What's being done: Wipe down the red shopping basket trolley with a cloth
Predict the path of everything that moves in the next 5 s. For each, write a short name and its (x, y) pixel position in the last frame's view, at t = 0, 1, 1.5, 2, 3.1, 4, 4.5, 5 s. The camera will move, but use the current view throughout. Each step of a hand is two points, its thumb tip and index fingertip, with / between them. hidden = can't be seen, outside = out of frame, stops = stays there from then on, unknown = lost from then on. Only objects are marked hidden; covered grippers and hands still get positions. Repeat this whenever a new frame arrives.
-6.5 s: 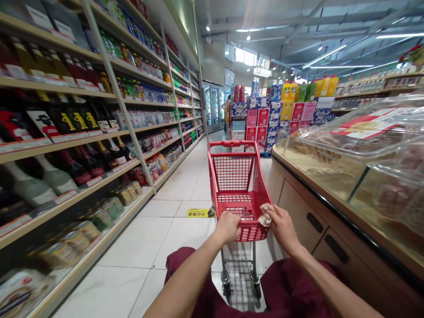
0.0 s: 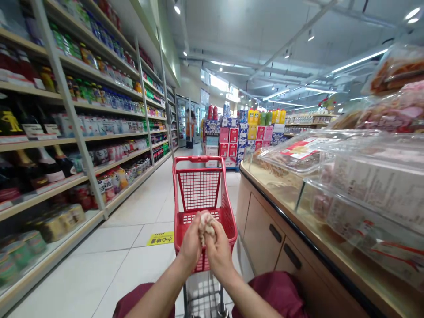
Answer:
red shopping basket trolley: (201, 212) (202, 212) (208, 212) (215, 212) (204, 210) (208, 210) (209, 203) (208, 199)
off-white cloth: (207, 226) (222, 234) (216, 216) (239, 238) (232, 228) (232, 261) (224, 240) (218, 236)
left hand: (197, 211)/(207, 212) (204, 254)/(209, 242) unknown
right hand: (211, 229)/(208, 218) (228, 235)/(222, 229) (228, 223)/(224, 208) (227, 236)/(224, 223) (235, 234)/(226, 228) (236, 246)/(235, 233) unknown

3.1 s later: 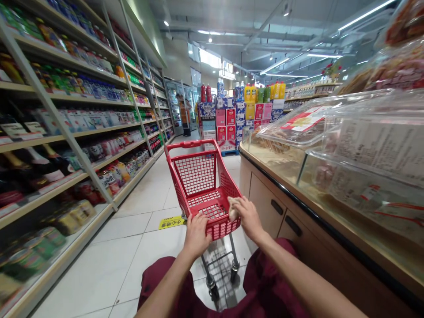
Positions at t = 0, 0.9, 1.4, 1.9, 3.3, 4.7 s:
red shopping basket trolley: (204, 194) (209, 194) (210, 187) (208, 184) (200, 188) (202, 186)
off-white cloth: (234, 208) (236, 238) (227, 220) (221, 217) (212, 202) hidden
left hand: (207, 233)/(211, 221) (236, 221)/(232, 213) (229, 221)/(224, 219) (222, 215)/(223, 213) (213, 210)/(214, 204) (205, 212)/(206, 206)
right hand: (237, 214)/(228, 209) (239, 224)/(237, 213) unknown

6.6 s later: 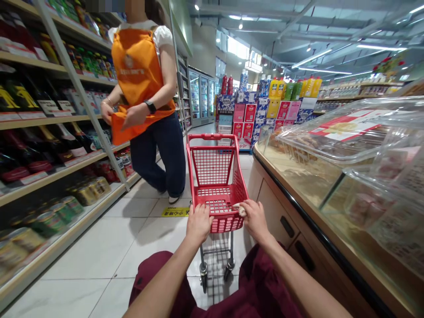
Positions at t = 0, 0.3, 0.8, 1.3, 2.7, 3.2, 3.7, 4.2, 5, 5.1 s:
red shopping basket trolley: (215, 187) (215, 187) (213, 186) (212, 187) (195, 185) (197, 186) stops
off-white cloth: (240, 209) (226, 212) (230, 210) (231, 210) (238, 196) (235, 194) (241, 198) (234, 197) (247, 198) (232, 197)
left hand: (212, 215)/(209, 206) (212, 215)/(208, 206) (209, 214)/(207, 205) (208, 215)/(204, 213) (199, 208)/(202, 188) (211, 212)/(211, 192) (214, 213)/(215, 194) stops
right hand: (241, 212)/(233, 207) (230, 215)/(224, 207) (231, 214)/(224, 208) (232, 213)/(226, 208) (236, 203)/(230, 193) (234, 199)/(235, 191) (247, 200)/(243, 193) (237, 203)/(238, 193) (253, 206)/(247, 194) (244, 206)/(237, 194)

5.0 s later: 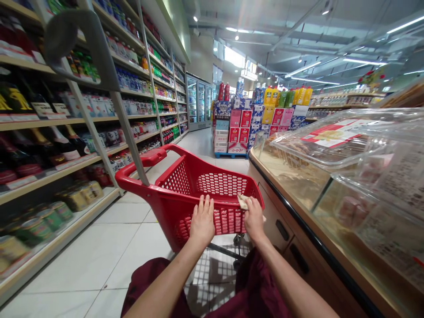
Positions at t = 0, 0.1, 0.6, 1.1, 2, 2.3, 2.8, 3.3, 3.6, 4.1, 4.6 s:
off-white cloth: (244, 202) (229, 202) (227, 201) (219, 199) (219, 198) (230, 198) (219, 194) (165, 184) (189, 196) (186, 199) (192, 199)
left hand: (210, 220)/(212, 200) (210, 220)/(213, 200) (213, 221)/(214, 201) (205, 219)/(204, 199) (206, 221)/(205, 199) (207, 221)/(206, 199) (231, 210)/(232, 196) (184, 194)/(189, 189) (185, 198)/(191, 191) (183, 199)/(189, 193) (190, 201)/(195, 194)
right hand: (250, 210)/(244, 199) (241, 210)/(234, 198) (237, 208)/(231, 198) (229, 207)/(223, 196) (230, 207)/(223, 196) (237, 206)/(231, 195) (235, 197)/(234, 186) (224, 206)/(223, 201) (225, 208)/(223, 205) (233, 208)/(228, 205) (235, 207)/(228, 205)

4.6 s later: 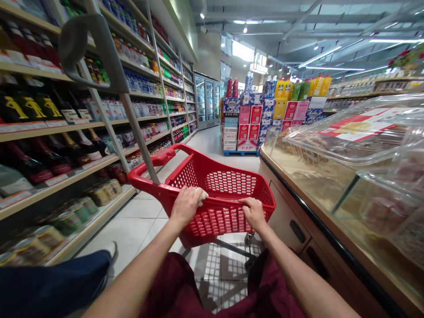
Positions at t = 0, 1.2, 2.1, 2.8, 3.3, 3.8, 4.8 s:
off-white cloth: (201, 197) (211, 198) (203, 195) (221, 201) (217, 201) (246, 205) (250, 201)
left hand: (200, 199)/(204, 192) (207, 200)/(211, 193) (202, 198)/(205, 192) (215, 203)/(219, 196) (215, 211)/(215, 191) (213, 207)/(212, 192) (214, 206)/(212, 191)
right hand: (245, 206)/(238, 204) (245, 207)/(238, 203) (244, 206)/(237, 204) (244, 208)/(236, 204) (217, 204)/(214, 192) (258, 209)/(251, 199) (257, 205)/(249, 197)

